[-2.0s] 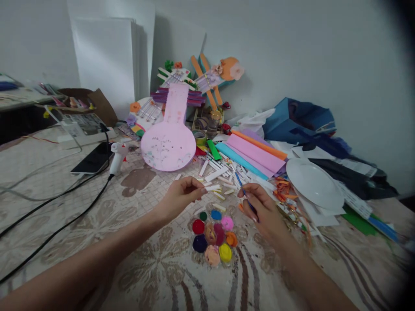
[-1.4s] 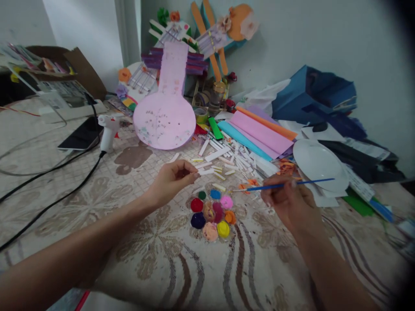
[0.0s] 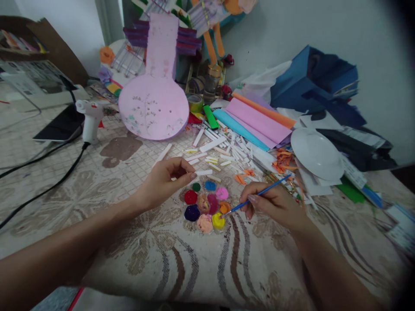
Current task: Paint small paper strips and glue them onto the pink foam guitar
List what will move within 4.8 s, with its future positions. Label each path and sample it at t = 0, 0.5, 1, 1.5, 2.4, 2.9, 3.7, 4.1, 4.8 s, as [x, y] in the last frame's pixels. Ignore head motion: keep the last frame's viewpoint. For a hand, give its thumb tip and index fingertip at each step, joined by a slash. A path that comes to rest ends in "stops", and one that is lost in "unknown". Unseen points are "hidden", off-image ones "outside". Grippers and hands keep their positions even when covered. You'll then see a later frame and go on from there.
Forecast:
blue paintbrush: [255, 195] [274, 186] [250, 215] [243, 220] [248, 215] [246, 216] [245, 215] [238, 216] [239, 215]
right hand: [248, 197]/[243, 205] [272, 186]/[260, 183] [244, 221]/[234, 205] [235, 225]/[227, 205] [237, 220]/[227, 204] [239, 218]/[230, 201] [238, 219]/[228, 203] [236, 224]/[223, 209] [234, 223]/[222, 208]

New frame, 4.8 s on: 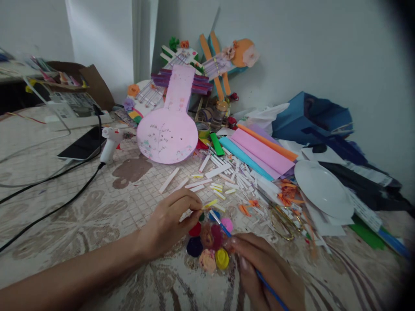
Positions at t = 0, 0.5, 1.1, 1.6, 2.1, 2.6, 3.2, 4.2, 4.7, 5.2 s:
blue paintbrush: [247, 257] [250, 257] [258, 254] [256, 255] [257, 254] [252, 255] [247, 257] [243, 256] [241, 260] [244, 258]
right hand: [241, 267]/[229, 247] [244, 265]/[233, 245] [251, 256]/[241, 239] [250, 257]/[240, 240] [252, 257]/[242, 240] [247, 262]/[237, 242] [248, 264]/[235, 246] [240, 263]/[229, 246] [243, 263]/[232, 244] [243, 264]/[231, 246]

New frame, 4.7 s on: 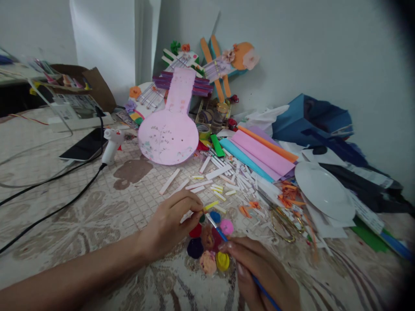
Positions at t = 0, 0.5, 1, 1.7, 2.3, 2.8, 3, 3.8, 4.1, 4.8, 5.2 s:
blue paintbrush: [243, 262] [245, 259] [264, 254] [254, 256] [248, 258] [261, 254] [263, 254] [257, 253] [256, 254] [279, 250] [278, 251]
small paper strip: [211, 206] [211, 205] [211, 205] [211, 205] [211, 205] [211, 204] [211, 203] [210, 205] [210, 205] [205, 192] [207, 196]
left hand: [198, 211]/[203, 214] [198, 210]/[203, 214] [198, 209]/[202, 214] [198, 209]/[203, 214] [197, 210]/[202, 214] [197, 208]/[203, 212] [196, 209]/[202, 212] [197, 209]/[202, 213] [196, 209]/[201, 213] [197, 196]/[194, 196] [199, 200]/[197, 200]
right hand: [244, 265]/[233, 245] [244, 266]/[232, 247] [254, 255]/[244, 240] [250, 263]/[239, 243] [244, 267]/[232, 248] [254, 255]/[243, 238] [254, 256]/[245, 239] [250, 260]/[240, 240] [248, 263]/[239, 243] [275, 253]/[264, 239] [268, 255]/[261, 236]

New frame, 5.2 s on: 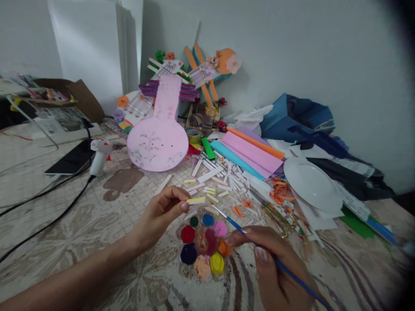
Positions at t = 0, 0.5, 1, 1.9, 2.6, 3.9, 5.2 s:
blue paintbrush: [262, 249] [260, 250] [289, 245] [264, 251] [279, 249] [265, 259] [269, 260]
right hand: [254, 253]/[245, 235] [250, 249]/[238, 235] [270, 238]/[258, 240] [248, 251]/[244, 262] [272, 246]/[259, 236] [252, 256]/[239, 241] [257, 257]/[243, 245]

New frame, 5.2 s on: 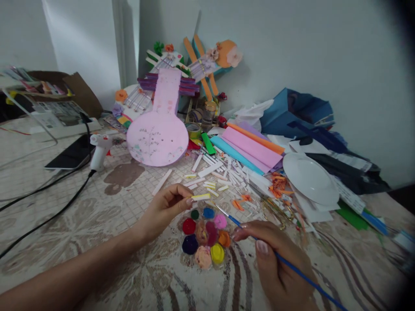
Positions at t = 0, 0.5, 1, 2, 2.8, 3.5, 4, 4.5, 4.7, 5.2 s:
blue paintbrush: [267, 248] [254, 244] [240, 249] [244, 241] [237, 243] [242, 240] [240, 241] [244, 239] [235, 247] [270, 242]
right hand: [256, 246]/[243, 235] [250, 249]/[237, 233] [234, 256]/[223, 236] [235, 240]/[223, 224] [229, 238]/[216, 224] [231, 238]/[220, 222] [229, 240]/[217, 223] [233, 235]/[221, 220] [228, 240]/[216, 225] [256, 237]/[244, 243]

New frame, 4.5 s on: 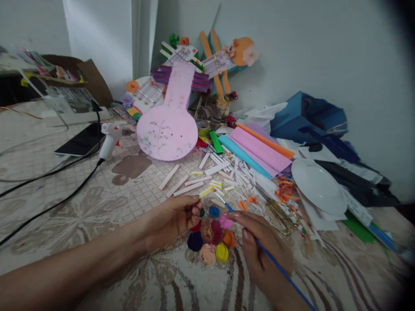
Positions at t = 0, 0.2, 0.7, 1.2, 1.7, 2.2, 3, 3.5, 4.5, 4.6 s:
blue paintbrush: [255, 241] [246, 248] [283, 246] [274, 251] [273, 257] [258, 255] [246, 254] [246, 253] [251, 245] [257, 241]
right hand: [243, 235]/[233, 219] [237, 240]/[227, 223] [268, 239]/[255, 245] [256, 248]/[250, 259] [256, 254]/[250, 265] [248, 252]/[236, 234] [240, 246]/[226, 230] [239, 244]/[227, 227] [243, 239]/[231, 222] [244, 236]/[235, 219]

